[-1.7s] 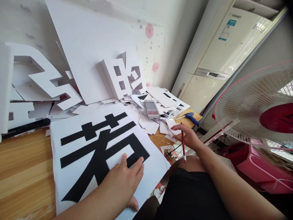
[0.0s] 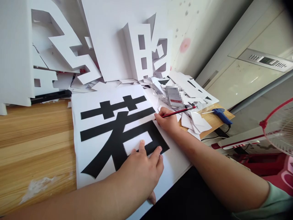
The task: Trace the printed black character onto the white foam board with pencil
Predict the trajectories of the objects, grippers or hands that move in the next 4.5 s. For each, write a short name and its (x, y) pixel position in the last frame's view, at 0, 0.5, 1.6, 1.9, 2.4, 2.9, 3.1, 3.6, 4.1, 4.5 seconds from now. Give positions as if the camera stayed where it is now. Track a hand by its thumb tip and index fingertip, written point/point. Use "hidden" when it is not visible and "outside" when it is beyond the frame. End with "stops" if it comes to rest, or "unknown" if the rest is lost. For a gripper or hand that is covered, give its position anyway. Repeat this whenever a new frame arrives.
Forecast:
red pencil: (176, 112) (177, 115) (187, 123) (186, 126) (187, 127) (192, 131) (193, 132) (191, 130) (174, 133) (150, 135)
left hand: (154, 210)/(162, 158) (155, 211)/(162, 158) (154, 210)/(161, 157) (154, 208)/(160, 157) (154, 209)/(161, 157) (154, 207)/(161, 157) (153, 206)/(161, 157) (153, 208)/(161, 157) (156, 209)/(162, 157) (158, 205)/(158, 159)
right hand: (156, 114)/(162, 119) (158, 118)/(164, 121) (164, 124)/(169, 128) (162, 124)/(167, 129) (164, 126)/(170, 131) (168, 131)/(174, 136) (168, 133)/(175, 138) (170, 138)/(178, 141) (153, 128)/(150, 128) (134, 135)/(137, 136)

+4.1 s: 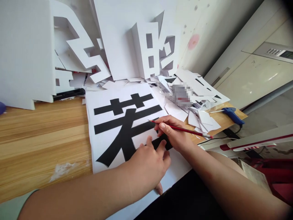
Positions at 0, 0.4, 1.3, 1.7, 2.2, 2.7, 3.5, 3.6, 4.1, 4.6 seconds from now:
red pencil: (180, 129) (157, 130) (159, 134) (162, 136) (161, 137) (161, 138) (167, 138) (167, 138) (172, 135) (176, 133)
left hand: (162, 198)/(167, 152) (164, 196)/(164, 154) (162, 197)/(163, 159) (164, 196)/(163, 157) (165, 195)/(165, 154) (164, 194)/(163, 157) (163, 197)/(165, 154) (164, 198)/(165, 154) (164, 198)/(167, 151) (163, 197)/(167, 151)
right hand: (160, 123)/(157, 124) (142, 130)/(145, 130) (144, 132)/(144, 133) (147, 131)/(147, 133) (146, 132)/(145, 133) (147, 131)/(146, 134) (154, 129)/(153, 132) (154, 128)/(154, 132) (159, 126)/(158, 130) (161, 124)/(160, 128)

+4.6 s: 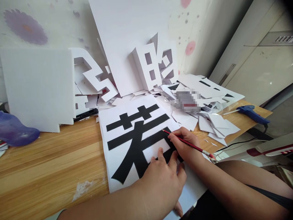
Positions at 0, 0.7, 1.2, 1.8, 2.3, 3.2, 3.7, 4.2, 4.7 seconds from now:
red pencil: (188, 143) (188, 144) (187, 143) (191, 142) (191, 142) (177, 151) (168, 140) stops
left hand: (186, 219)/(182, 163) outside/(182, 163) outside/(182, 163) outside/(183, 164) outside/(183, 164) (159, 204)/(155, 155) (161, 209)/(156, 156) stops
right hand: (171, 134)/(171, 138) (172, 135)/(172, 138) (172, 135)/(172, 139) (175, 132)/(175, 136) (176, 131)/(176, 136) (160, 144)/(155, 139) (150, 141)/(152, 143) (150, 140)/(152, 142) (150, 136)/(151, 139)

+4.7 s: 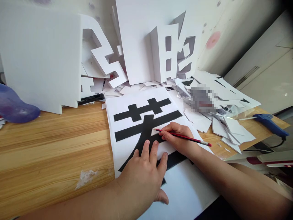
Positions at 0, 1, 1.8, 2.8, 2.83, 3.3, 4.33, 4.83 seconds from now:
red pencil: (183, 137) (186, 137) (197, 133) (208, 129) (208, 129) (219, 129) (203, 107) (205, 106)
left hand: (168, 207)/(165, 153) (166, 205)/(165, 153) (166, 204)/(164, 153) (166, 200)/(164, 153) (165, 200)/(163, 153) (160, 200)/(163, 154) (158, 197)/(164, 153) (155, 191)/(164, 154)
right hand: (162, 132)/(162, 135) (167, 130)/(166, 132) (177, 127)/(176, 128) (191, 121)/(190, 123) (191, 121)/(190, 123) (199, 116)/(199, 120) (186, 108)/(191, 109) (187, 110)/(191, 111)

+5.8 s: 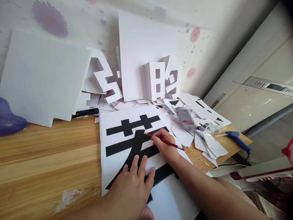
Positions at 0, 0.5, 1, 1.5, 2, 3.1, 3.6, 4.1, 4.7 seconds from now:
red pencil: (165, 142) (165, 143) (170, 141) (174, 138) (181, 135) (167, 134) (165, 135) (165, 137) (166, 135)
right hand: (153, 136)/(154, 139) (154, 138)/(153, 140) (159, 136)/(158, 139) (164, 134)/(163, 136) (172, 132)/(172, 134) (155, 131)/(156, 134) (154, 132)/(154, 135) (154, 135)/(154, 138) (155, 132)/(155, 134)

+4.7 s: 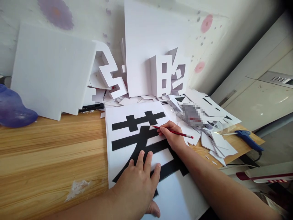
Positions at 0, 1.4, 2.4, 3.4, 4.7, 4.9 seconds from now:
red pencil: (172, 131) (173, 150) (175, 153) (174, 154) (179, 151) (180, 151)
right hand: (160, 128)/(161, 131) (159, 142)/(158, 146) (160, 147)/(160, 152) (160, 147)/(159, 148) (166, 143)/(164, 145) (168, 142)/(167, 144)

